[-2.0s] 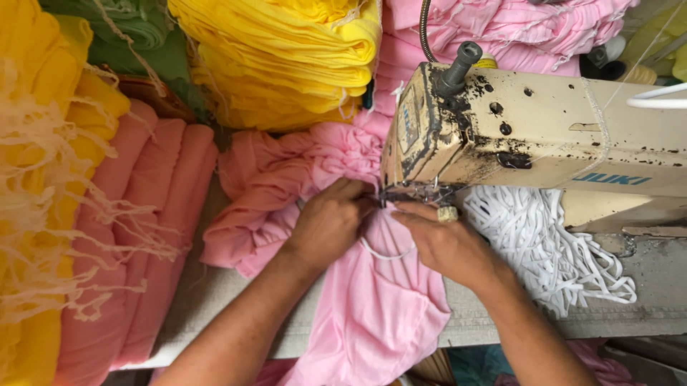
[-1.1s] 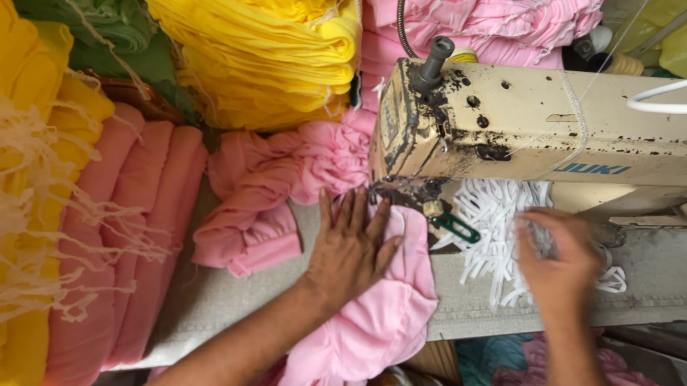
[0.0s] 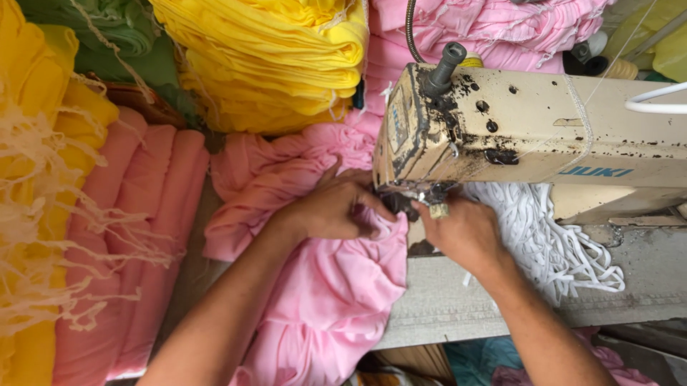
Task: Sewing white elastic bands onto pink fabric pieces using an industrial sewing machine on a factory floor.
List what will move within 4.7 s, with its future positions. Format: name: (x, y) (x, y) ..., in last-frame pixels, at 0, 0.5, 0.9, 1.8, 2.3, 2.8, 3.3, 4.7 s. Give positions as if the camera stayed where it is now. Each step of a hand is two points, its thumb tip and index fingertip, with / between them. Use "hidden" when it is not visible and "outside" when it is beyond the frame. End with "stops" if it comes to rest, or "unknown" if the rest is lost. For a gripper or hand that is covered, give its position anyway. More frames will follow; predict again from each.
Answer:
pink fabric piece: (333, 295) (337, 291) (254, 302) (303, 314) (291, 302) (306, 262) (275, 294) (277, 286)
white elastic band: (377, 239) (375, 253) hidden hidden (369, 221) hidden hidden (374, 314)
green thread snips: (416, 197) (465, 222) stops
left hand: (378, 236)/(396, 217) (299, 362)/(313, 338) (351, 276)/(354, 244) outside/(370, 366) (371, 288)/(388, 262) (336, 239)/(346, 222) (395, 260)/(392, 242) (366, 286)/(388, 262)
right hand: (420, 211)/(436, 209) (389, 307)/(388, 301) (371, 378)/(369, 369) (412, 359)/(402, 352) (398, 332)/(385, 329) (386, 240)/(373, 238) (376, 357)/(396, 351) (397, 328)/(386, 326)

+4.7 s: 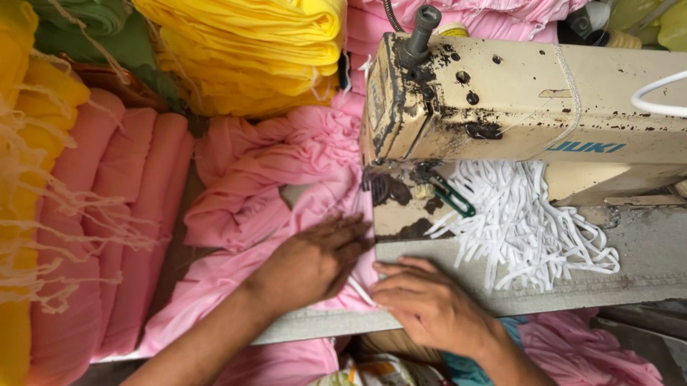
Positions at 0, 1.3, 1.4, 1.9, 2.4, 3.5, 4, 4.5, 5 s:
pink fabric piece: (263, 263) (277, 269) (275, 278) (266, 267) (261, 234) (259, 276) (271, 279) stops
white elastic band: (361, 289) (374, 253) (377, 261) hidden hidden hidden (385, 284) hidden hidden
left hand: (353, 262)/(375, 239) (374, 344)/(360, 330) (377, 368)/(390, 338) (388, 309)/(340, 313) (357, 246)/(372, 225) (363, 264)/(358, 250) (381, 346)/(366, 335) outside (392, 374)/(368, 358)
right hand: (384, 303)/(372, 301) (397, 316)/(394, 321) (396, 313)/(396, 290) (384, 332)/(383, 329) (385, 290)/(371, 285) (371, 378)/(366, 373) (395, 335)/(385, 331) (396, 347)/(397, 315) (388, 360)/(378, 351)

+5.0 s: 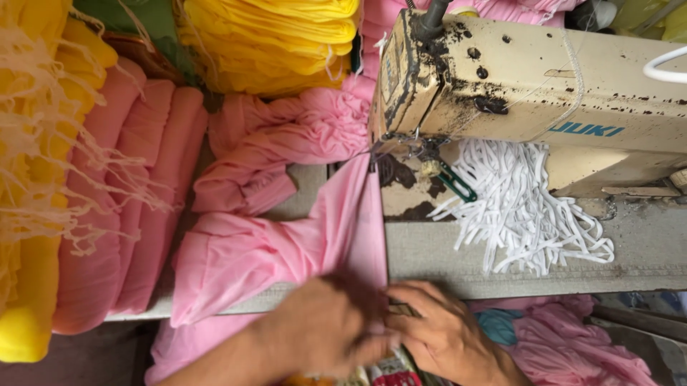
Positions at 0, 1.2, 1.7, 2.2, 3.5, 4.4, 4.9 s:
pink fabric piece: (284, 247) (274, 205) (276, 226) (272, 194) (263, 174) stops
pink fabric piece: hidden hidden hidden hidden (267, 343) (376, 326) (370, 255)
left hand: (394, 334)/(370, 322) (346, 276)/(345, 266) (365, 257)/(393, 233) (360, 227)/(380, 214) (304, 340)/(303, 335) (369, 271)/(377, 258) (353, 164)/(356, 153)
right hand: (390, 324)/(381, 316) (379, 240)/(367, 238) (388, 316)/(381, 312) (385, 273)/(377, 267) (333, 355)/(328, 320) (424, 255)/(427, 266) (395, 163)/(416, 167)

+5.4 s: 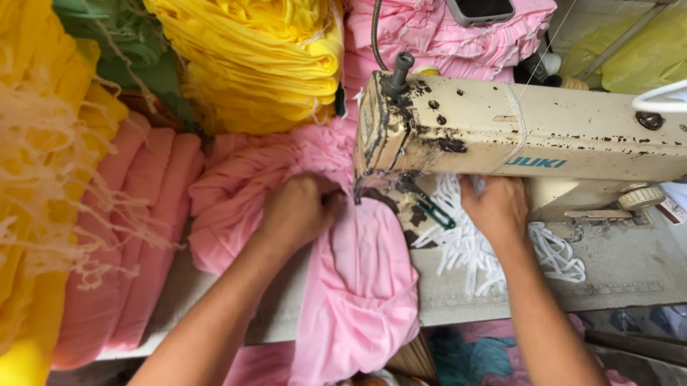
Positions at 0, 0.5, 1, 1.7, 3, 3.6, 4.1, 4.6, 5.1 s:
pink fabric piece: (360, 284) (355, 302) (355, 302) (355, 302) (365, 287) (362, 284) (359, 286) (361, 295) (363, 292)
white elastic band: hidden (363, 302) (298, 277) (348, 305) (357, 249) (354, 247) (353, 242) hidden hidden
left hand: (342, 202)/(344, 192) (327, 329)/(334, 339) (159, 307)/(155, 310) (348, 306)/(354, 274) (353, 221)/(350, 207) (341, 217)/(352, 209) (346, 205)/(348, 207) (393, 228)/(370, 188) (384, 229)/(375, 196)
right hand: (461, 183)/(474, 187) (390, 290)/(381, 285) (453, 262)/(451, 250) (349, 310)/(350, 301) (366, 219)/(369, 208) (384, 217)/(365, 215) (384, 215)/(365, 206) (576, 218)/(573, 211) (488, 213)/(491, 208)

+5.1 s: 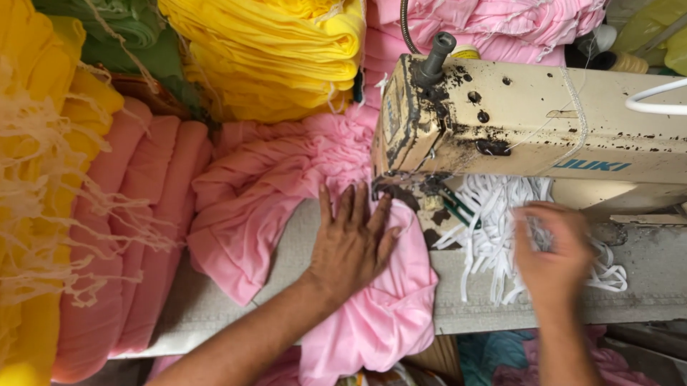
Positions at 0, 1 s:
pink fabric piece: (376, 300) (347, 296)
green thread snips: (459, 207) (412, 205)
left hand: (400, 234)/(391, 194) (373, 231)/(396, 223)
right hand: (518, 216)/(522, 211) (416, 213)/(426, 207)

